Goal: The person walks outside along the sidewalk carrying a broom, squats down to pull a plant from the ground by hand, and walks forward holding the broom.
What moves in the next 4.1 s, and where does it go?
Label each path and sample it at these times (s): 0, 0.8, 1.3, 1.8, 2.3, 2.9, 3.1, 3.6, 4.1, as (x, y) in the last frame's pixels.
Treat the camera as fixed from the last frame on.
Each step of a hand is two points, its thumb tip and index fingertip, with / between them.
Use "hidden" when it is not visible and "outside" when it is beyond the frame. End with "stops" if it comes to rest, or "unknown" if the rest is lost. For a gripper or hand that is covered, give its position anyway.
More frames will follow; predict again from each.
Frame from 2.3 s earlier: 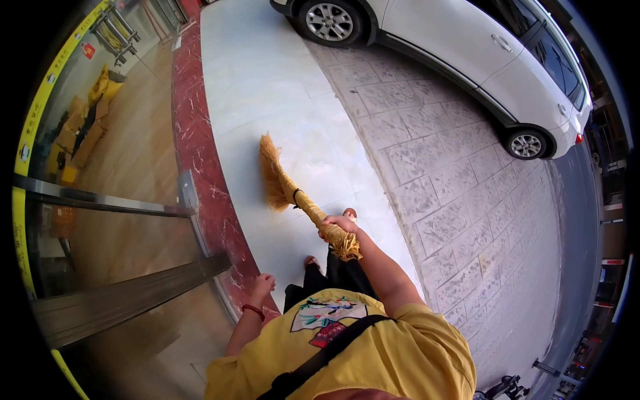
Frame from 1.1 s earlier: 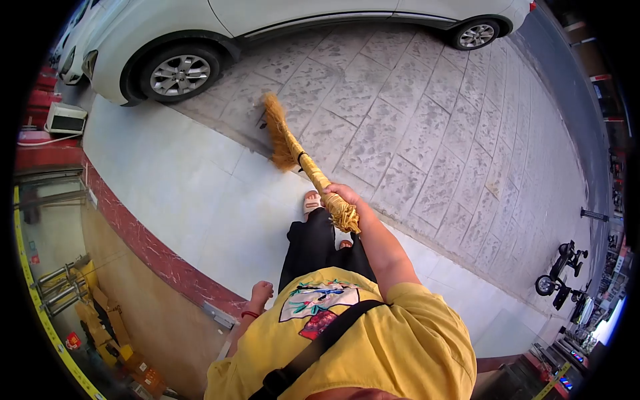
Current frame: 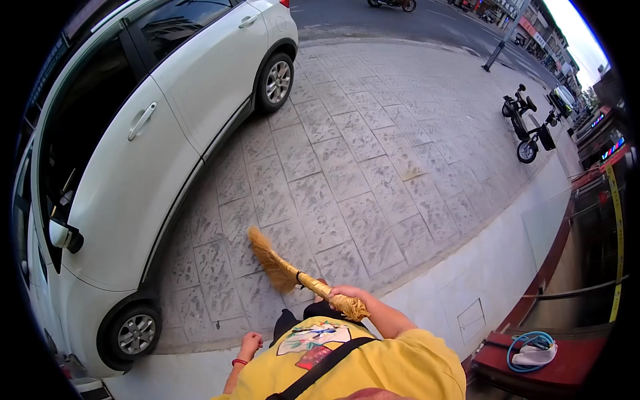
straw broom: (298, 277) (349, 175) (380, 169) (439, 138) (385, 118) (430, 102) (431, 103) (449, 127) (444, 151)
left hand: (260, 336)/(261, 337) (252, 268)/(251, 270) (303, 196)/(301, 199) (367, 166)/(366, 170) (356, 152)/(353, 155) (352, 120)/(350, 122) (367, 110)/(365, 112) (409, 93)/(407, 95) (413, 95)/(411, 96)
right hand: (330, 295)/(328, 298) (359, 204)/(357, 202) (399, 189)/(394, 192) (437, 151)/(436, 152) (395, 131)/(392, 135) (430, 111)/(429, 113) (434, 114)/(431, 116) (441, 135)/(445, 143) (430, 139)/(426, 140)

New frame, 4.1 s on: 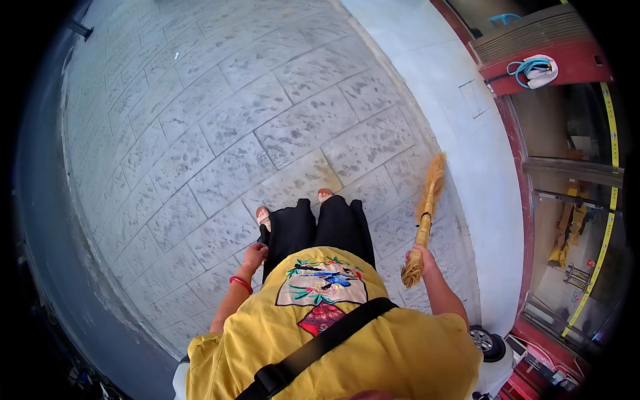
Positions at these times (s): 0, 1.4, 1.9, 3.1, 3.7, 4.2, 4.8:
straw broom: (426, 217) (364, 117) (292, 49) outside outside outside outside
left hand: (266, 247)/(267, 249) (210, 238)/(212, 240) (225, 166)/(226, 170) (187, 84)/(189, 88) (221, 29)/(220, 36) (217, 26)/(219, 28) (205, 30)/(208, 32)
right hand: (415, 246)/(413, 250) (356, 136)/(354, 142) (317, 80)/(312, 88) outside outside outside outside

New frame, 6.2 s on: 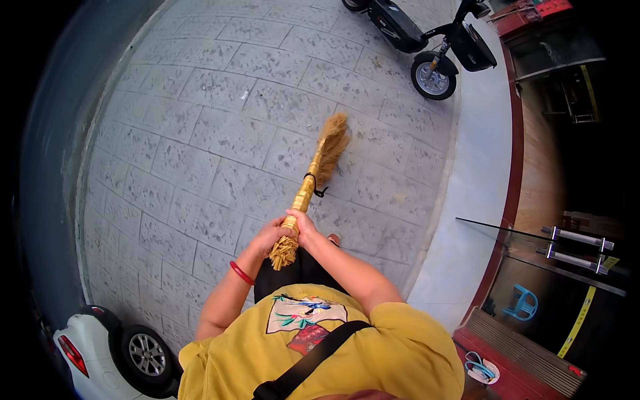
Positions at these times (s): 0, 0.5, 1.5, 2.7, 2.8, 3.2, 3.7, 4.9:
straw broom: (310, 182) (388, 141) (383, 79) (272, 46) (282, 37) (369, 35) (332, 15) outside
left hand: (294, 233)/(295, 221) (356, 209)/(352, 206) (326, 194)/(323, 195) (261, 178)/(262, 180) (254, 168)/(256, 171) (257, 121)/(257, 124) (293, 81)/(292, 86) (269, 74)/(271, 78)
right hand: (287, 211)/(284, 216) (388, 187)/(384, 186) (402, 108)/(395, 115) (286, 59)/(280, 68) (306, 48)/(298, 57) (366, 52)/(363, 58) (321, 28)/(320, 32) outside

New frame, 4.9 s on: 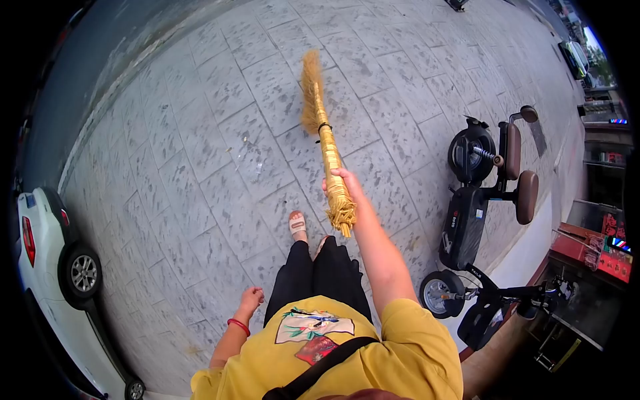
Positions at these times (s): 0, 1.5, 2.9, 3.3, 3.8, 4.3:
straw broom: (325, 133) (250, 205) (242, 94) (172, 206) (143, 159) (116, 157)
left hand: (262, 291)/(263, 291) (286, 277)/(288, 276) (314, 238)/(317, 238) (277, 246)/(285, 248) (221, 252)/(225, 251) (195, 221)/(198, 221)
right hand: (334, 170)/(327, 176) (288, 197)/(294, 205) (279, 92)/(280, 94) (201, 178)/(209, 183) (155, 135)/(164, 140) (129, 139)/(136, 141)

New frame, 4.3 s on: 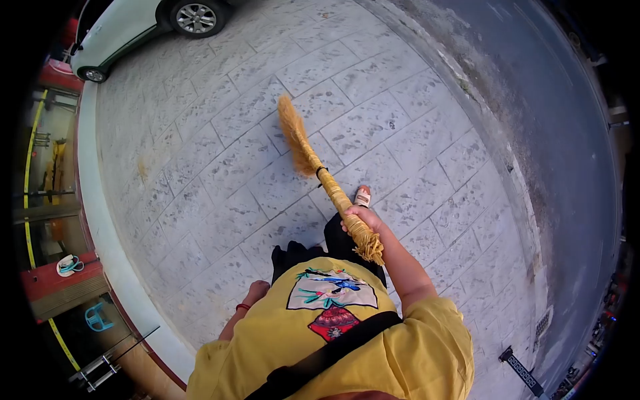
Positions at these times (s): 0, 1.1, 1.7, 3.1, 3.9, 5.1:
straw broom: (323, 174) (287, 67) (304, 29) outside outside (419, 15)
left hand: (269, 285)/(269, 285) (282, 180)/(281, 186) (250, 150)/(248, 151) (258, 31)/(258, 34) (263, 16)/(260, 19) (326, 4)/(325, 7)
right hand: (347, 211)/(344, 215) (321, 80)/(319, 91) (331, 32)/(328, 40) outside outside (404, 17)/(403, 21)

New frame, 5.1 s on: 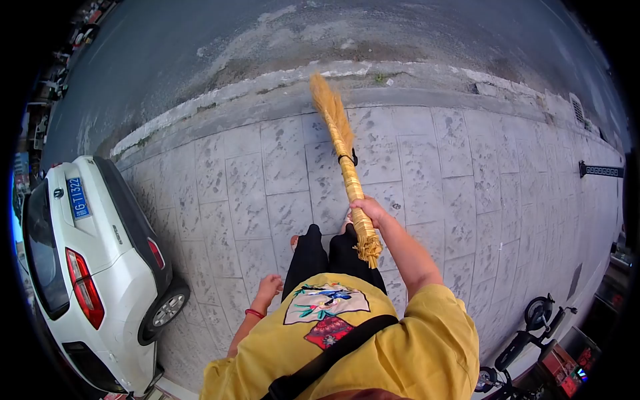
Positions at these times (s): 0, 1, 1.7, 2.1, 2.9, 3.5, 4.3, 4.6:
straw broom: (346, 163) (396, 133) (439, 86) (422, 108) (440, 209) (437, 102) (485, 207) (506, 264)
left hand: (279, 280)/(280, 277) (290, 236)/(290, 236) (296, 155)/(296, 158) (350, 112)/(349, 115) (374, 71)/(372, 74) (318, 40)/(316, 42) (388, 58)/(387, 60) (437, 107)/(434, 107)
right hand: (352, 205)/(352, 201) (416, 170)/(412, 170) (445, 118)/(443, 118) (435, 136)/(428, 140) (414, 203)/(408, 205) (413, 79)/(410, 85) (461, 191)/(458, 195) (498, 252)/(493, 254)

